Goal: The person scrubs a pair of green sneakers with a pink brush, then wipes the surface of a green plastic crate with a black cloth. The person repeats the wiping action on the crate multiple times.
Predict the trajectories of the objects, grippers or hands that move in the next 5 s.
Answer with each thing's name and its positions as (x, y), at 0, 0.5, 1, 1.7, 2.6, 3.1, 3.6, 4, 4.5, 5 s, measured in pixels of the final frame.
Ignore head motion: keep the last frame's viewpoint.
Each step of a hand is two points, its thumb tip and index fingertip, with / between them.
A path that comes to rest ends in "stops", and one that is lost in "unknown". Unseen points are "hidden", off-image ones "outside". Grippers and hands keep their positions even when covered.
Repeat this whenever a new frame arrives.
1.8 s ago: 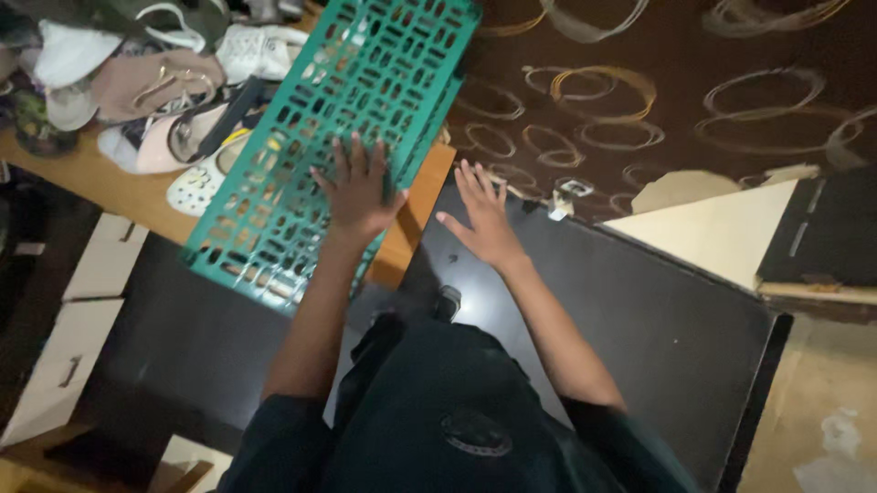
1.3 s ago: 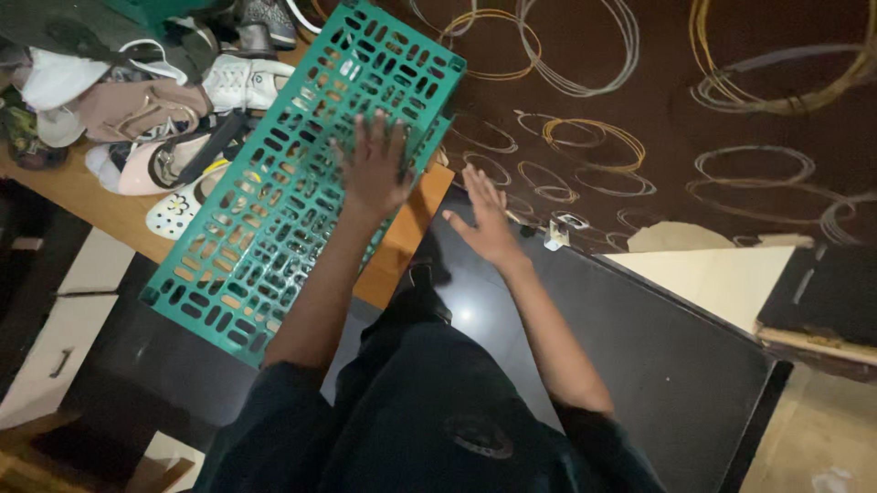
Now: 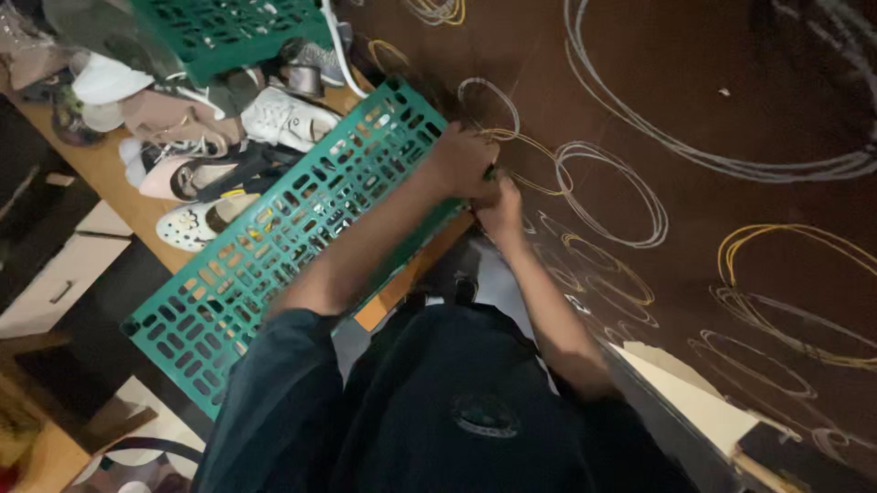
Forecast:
left hand: (491, 192)/(481, 168) (429, 166)/(421, 122) (368, 151)/(330, 117) (369, 124)/(350, 128) (381, 105)/(371, 107) (344, 147)/(312, 150) (337, 158)/(317, 147) (336, 155)/(316, 143) (354, 149)/(333, 130) (394, 96)/(385, 91)
right hand: (469, 198)/(482, 175) (482, 196)/(485, 160) (439, 162)/(448, 119) (397, 43)/(392, 94) (386, 70)/(396, 98) (396, 127)/(389, 69) (380, 123)/(399, 88) (379, 115)/(399, 86) (381, 95)/(393, 67) (395, 55)/(401, 74)

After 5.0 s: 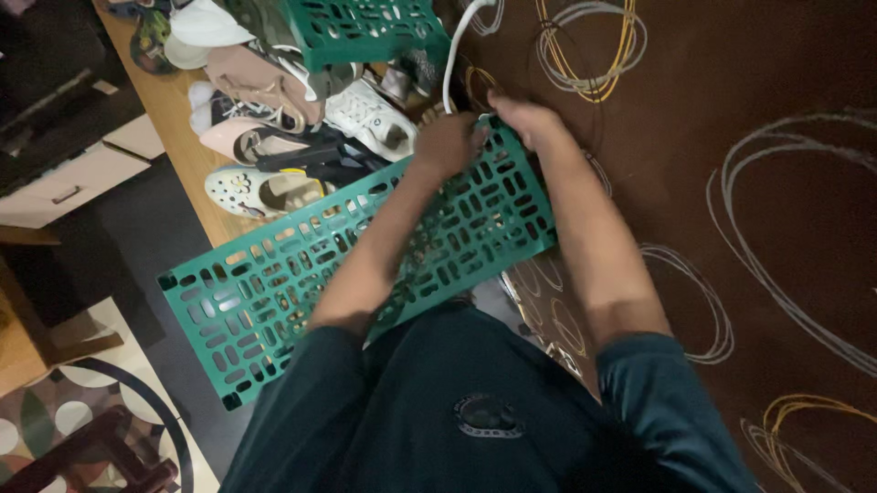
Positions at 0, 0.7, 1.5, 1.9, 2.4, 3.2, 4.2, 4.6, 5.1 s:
green perforated plastic crate panel: (363, 255) (358, 264) (355, 255) (354, 252) (348, 249) (354, 254) (276, 341) (254, 463) outside
left hand: (487, 131)/(477, 122) (492, 120)/(486, 124) (500, 118)/(495, 116) (475, 141)/(479, 116) (361, 259)/(337, 230) (321, 337)/(246, 369) (250, 424)/(203, 438) outside outside
right hand: (492, 86)/(487, 103) (483, 119)/(476, 130) (504, 94)/(491, 116) (486, 147)/(495, 124) (408, 248)/(404, 194) (348, 262)/(335, 232) (299, 316)/(294, 300) (247, 465)/(237, 427) outside

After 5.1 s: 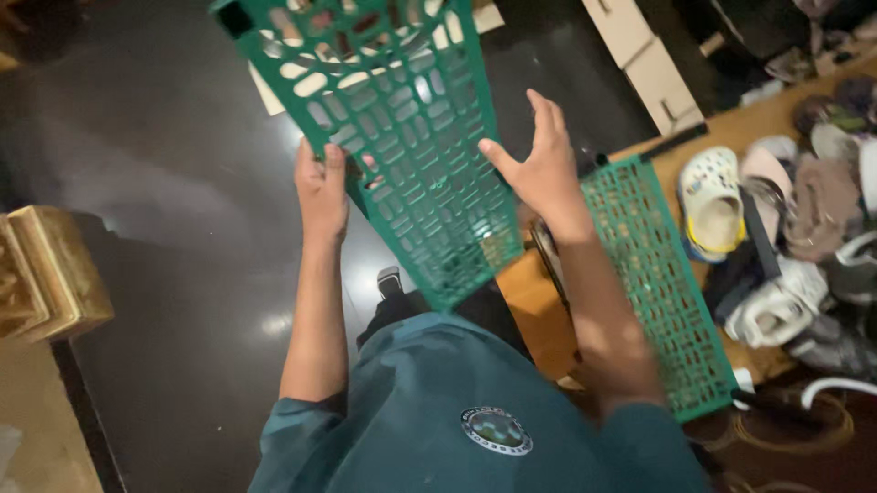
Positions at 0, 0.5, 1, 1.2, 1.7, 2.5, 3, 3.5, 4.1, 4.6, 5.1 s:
green perforated plastic crate panel: (397, 144) (342, 99) outside outside outside outside outside outside outside outside outside
left hand: (335, 144)/(336, 128) (272, 107)/(275, 94) outside outside outside outside outside outside outside outside outside
right hand: (486, 145)/(532, 90) (416, 88)/(416, 87) outside outside outside (836, 17)/(845, 52) outside outside outside outside outside

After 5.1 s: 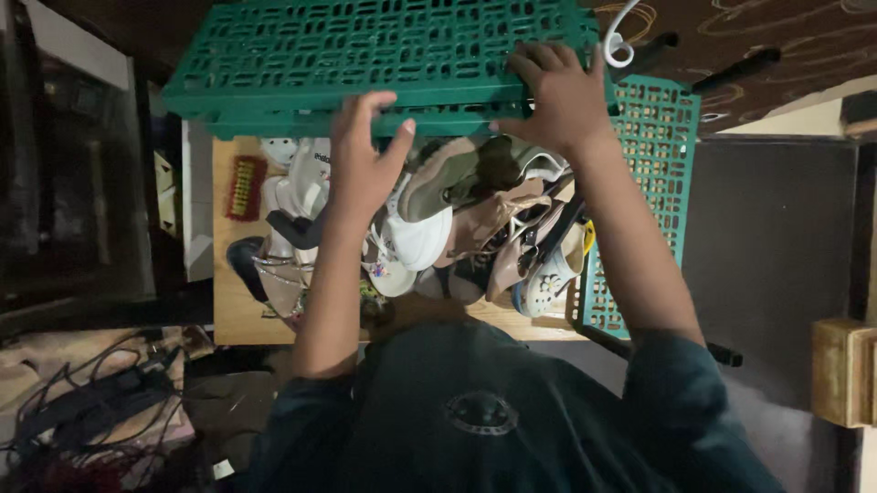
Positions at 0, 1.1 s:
green perforated plastic crate panel: (384, 58) (356, 19)
left hand: (412, 131)/(392, 102) (236, 21)/(263, 8)
right hand: (499, 133)/(517, 59) (618, 13)/outside

